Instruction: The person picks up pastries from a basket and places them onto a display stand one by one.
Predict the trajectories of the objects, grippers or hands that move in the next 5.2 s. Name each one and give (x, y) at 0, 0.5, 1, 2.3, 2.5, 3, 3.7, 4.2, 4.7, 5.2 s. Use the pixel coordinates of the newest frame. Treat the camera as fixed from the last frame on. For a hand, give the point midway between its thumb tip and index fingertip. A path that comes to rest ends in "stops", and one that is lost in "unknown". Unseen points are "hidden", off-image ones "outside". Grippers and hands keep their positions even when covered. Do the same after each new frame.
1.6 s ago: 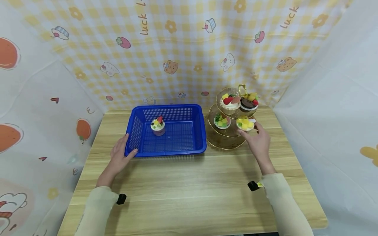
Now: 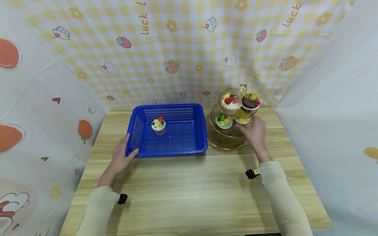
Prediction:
cream cupcake with strawberry and blueberry: (159, 126) (159, 126) (159, 126) (159, 126) (159, 126) (158, 125) (158, 125) (158, 122) (154, 105) (153, 97)
right hand: (241, 122) (247, 122) (243, 134) (161, 113) (159, 114) (157, 119) (157, 123) (156, 121) (151, 103) (148, 97)

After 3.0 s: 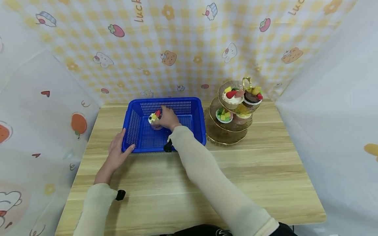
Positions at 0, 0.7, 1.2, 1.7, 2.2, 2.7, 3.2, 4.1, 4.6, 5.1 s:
cream cupcake with strawberry and blueberry: (155, 120) (155, 120) (154, 117) (150, 99) (149, 91) (178, 123) (222, 147) (223, 138) (224, 135) (222, 131)
right hand: (154, 114) (154, 118) (153, 116) (147, 98) (144, 92) (176, 125) (219, 149) (220, 139) (221, 135) (220, 132)

